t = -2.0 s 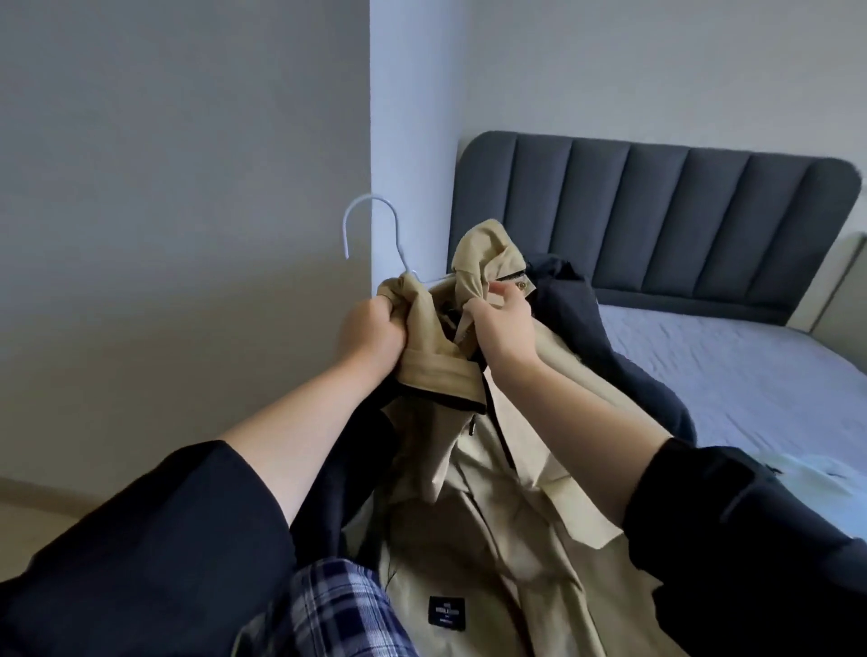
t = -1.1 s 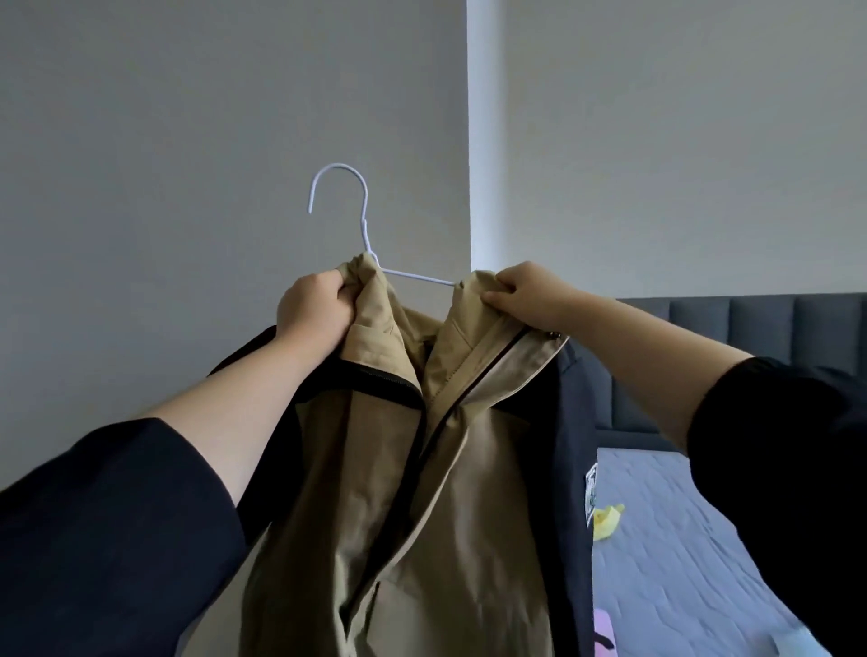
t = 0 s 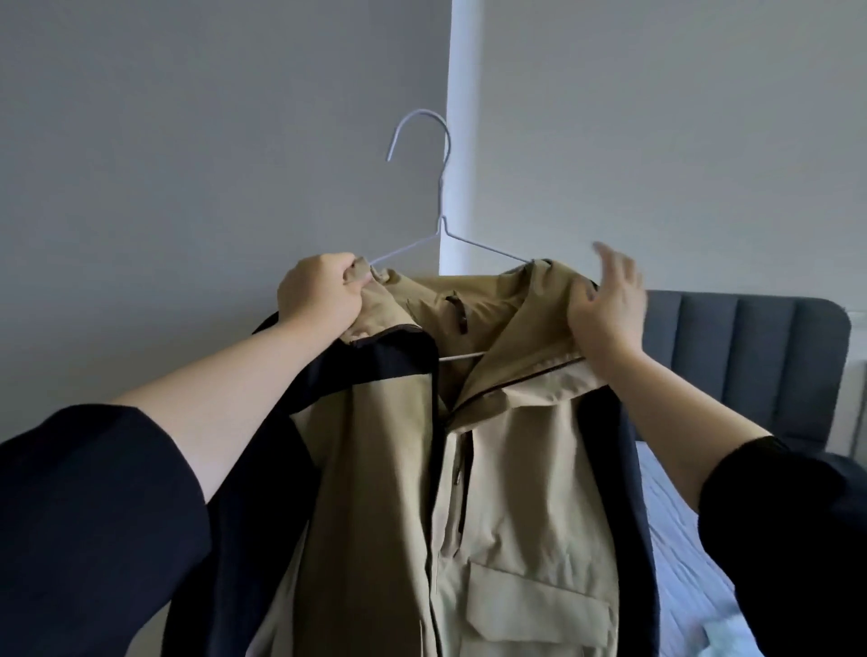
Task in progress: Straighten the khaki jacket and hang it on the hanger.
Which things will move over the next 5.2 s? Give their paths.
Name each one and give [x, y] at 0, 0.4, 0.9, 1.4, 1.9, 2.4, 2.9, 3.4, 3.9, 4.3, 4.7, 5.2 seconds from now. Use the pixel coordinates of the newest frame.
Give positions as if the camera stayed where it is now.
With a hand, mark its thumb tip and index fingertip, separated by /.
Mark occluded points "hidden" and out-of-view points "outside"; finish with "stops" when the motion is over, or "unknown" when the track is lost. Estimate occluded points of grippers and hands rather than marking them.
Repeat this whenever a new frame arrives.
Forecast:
khaki and black jacket: [440, 474] [493, 480] [716, 384] [703, 651] outside outside outside outside outside outside outside outside
white wire hanger: [443, 224] [524, 185] outside [709, 376] [611, 523] [574, 600] stops
left hand: [356, 268]/[349, 284] [423, 231]/[414, 220] outside/[576, 26] [581, 389]/[563, 407] [568, 553]/[559, 524] outside outside outside outside outside outside outside
right hand: [581, 281]/[584, 252] [641, 243]/[635, 245] outside [811, 415]/[799, 405] [687, 558]/[680, 533] outside outside outside outside [612, 641]/[609, 652] outside [630, 653]/[622, 654]

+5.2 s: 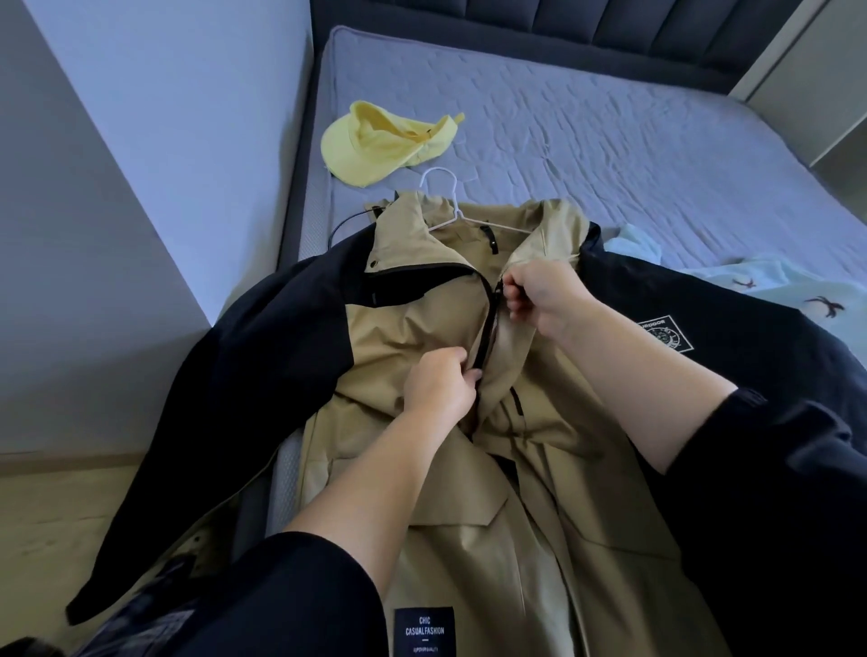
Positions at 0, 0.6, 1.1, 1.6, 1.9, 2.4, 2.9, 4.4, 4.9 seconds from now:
khaki and black jacket: [488, 427] [475, 422] [479, 416] [467, 422] [457, 423] [449, 424] [456, 416] hidden hidden
left hand: [474, 364]/[455, 380] [445, 386]/[449, 386] [448, 396]/[444, 398] [463, 306]/[453, 317] [424, 353]/[423, 358] [430, 363]/[427, 363] [446, 345]/[435, 345] unknown
right hand: [513, 280]/[505, 282] [500, 249]/[486, 264] [497, 182]/[479, 205] [506, 199]/[495, 229] [489, 225]/[476, 255] [503, 261]/[508, 283] [506, 240]/[505, 255] unknown

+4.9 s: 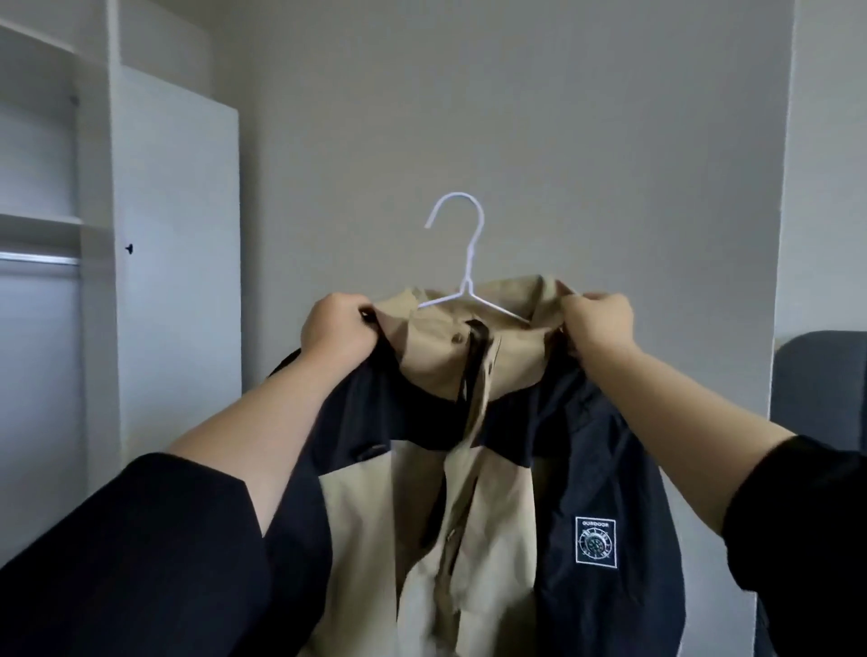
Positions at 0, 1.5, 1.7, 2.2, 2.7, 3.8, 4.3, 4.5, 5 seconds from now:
khaki and black jacket: [467, 481] [414, 563] [422, 566] [447, 602] [434, 598] [384, 611] [390, 616] [412, 628] [396, 626]
white wire hanger: [467, 284] [416, 381] [425, 383] [436, 410] [460, 406] [342, 358] [354, 367] [375, 384] [387, 414]
left hand: [373, 322]/[373, 332] [365, 391]/[360, 400] [347, 395]/[361, 389] [387, 440]/[369, 443] [403, 422]/[408, 400] [284, 397]/[279, 415] [298, 403]/[294, 424] [321, 419]/[317, 438] [326, 444]/[322, 454]
right hand: [564, 308]/[563, 322] [455, 412]/[476, 426] [459, 416]/[483, 429] [468, 439]/[487, 444] [520, 384]/[513, 410] [591, 477]/[570, 481] [572, 485]/[549, 483] [585, 485]/[580, 493] [477, 460]/[467, 457]

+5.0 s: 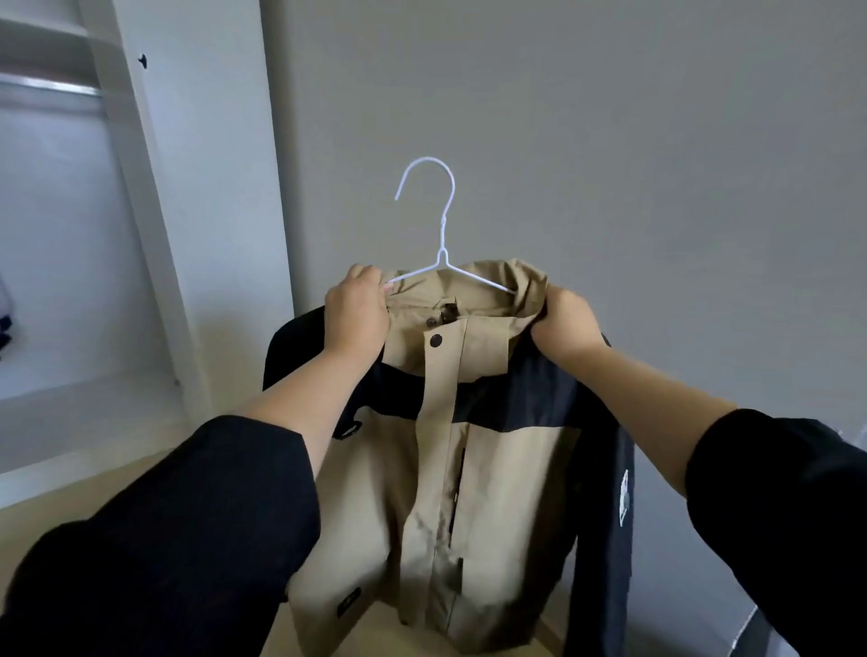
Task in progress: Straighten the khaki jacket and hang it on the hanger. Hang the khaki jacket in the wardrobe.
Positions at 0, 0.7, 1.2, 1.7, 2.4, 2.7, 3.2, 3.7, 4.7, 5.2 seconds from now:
khaki and black jacket: [447, 454] [354, 328] [251, 104] [82, 138] outside outside outside outside outside outside
white wire hanger: [443, 253] [352, 257] [249, 60] [77, 73] outside outside outside outside outside outside
left hand: [375, 282]/[372, 293] [311, 281]/[306, 290] [172, 137]/[165, 141] outside outside outside outside outside outside outside
right hand: [541, 311]/[529, 308] [415, 297]/[416, 302] [341, 120]/[337, 111] [195, 128]/[192, 136] [37, 121]/[36, 128] outside [27, 116]/[34, 124] [3, 115]/[4, 113] outside outside

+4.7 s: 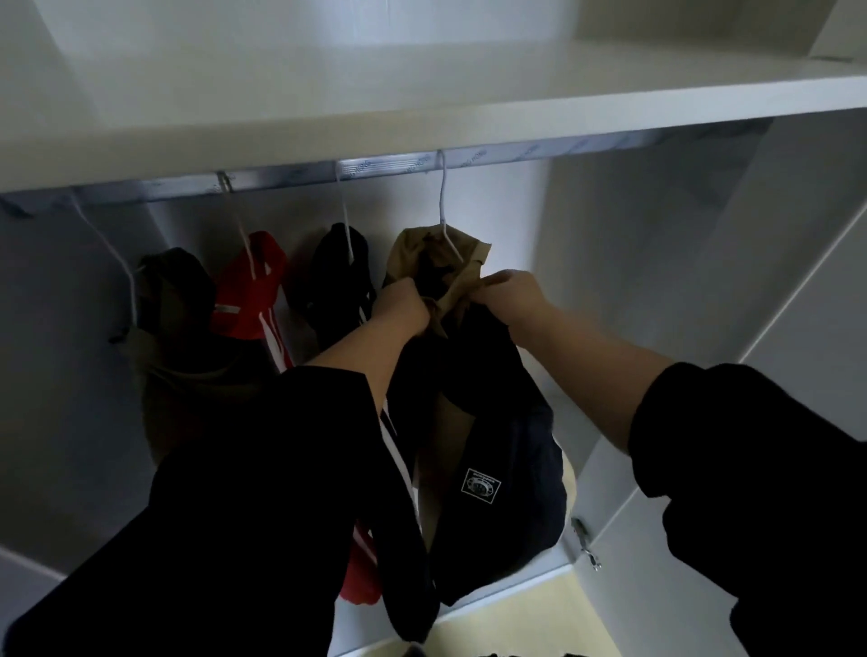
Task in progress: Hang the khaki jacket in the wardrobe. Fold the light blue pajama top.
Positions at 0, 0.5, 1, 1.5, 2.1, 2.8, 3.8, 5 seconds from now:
khaki and black jacket: [481, 420] [516, 449] [586, 522] [586, 522] hidden hidden hidden hidden
left hand: [423, 305]/[418, 313] [488, 401]/[481, 363] outside/[817, 556] unknown
right hand: [470, 294]/[470, 293] [560, 408]/[539, 398] outside unknown

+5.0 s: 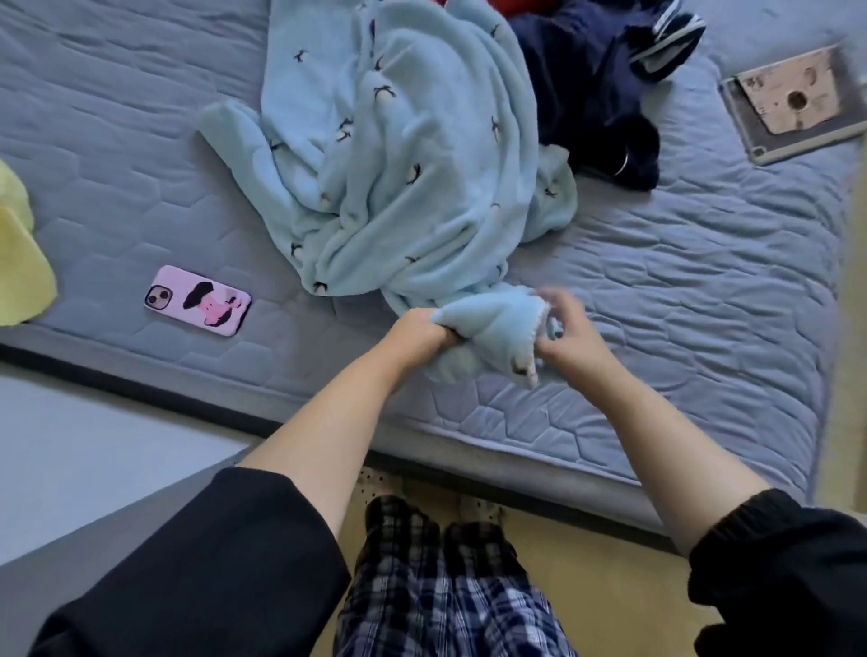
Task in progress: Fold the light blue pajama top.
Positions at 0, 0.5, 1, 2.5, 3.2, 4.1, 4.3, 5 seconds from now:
light blue fleece pajama top: [485, 318] [538, 383] [653, 352] [554, 401] outside outside outside outside
left hand: [469, 339]/[476, 329] [484, 424]/[473, 328] [720, 393]/[717, 394] [488, 419]/[474, 402] outside outside outside outside
right hand: [527, 339]/[521, 300] [553, 424]/[562, 427] [831, 250]/[764, 250] [630, 447]/[620, 437] outside outside outside outside

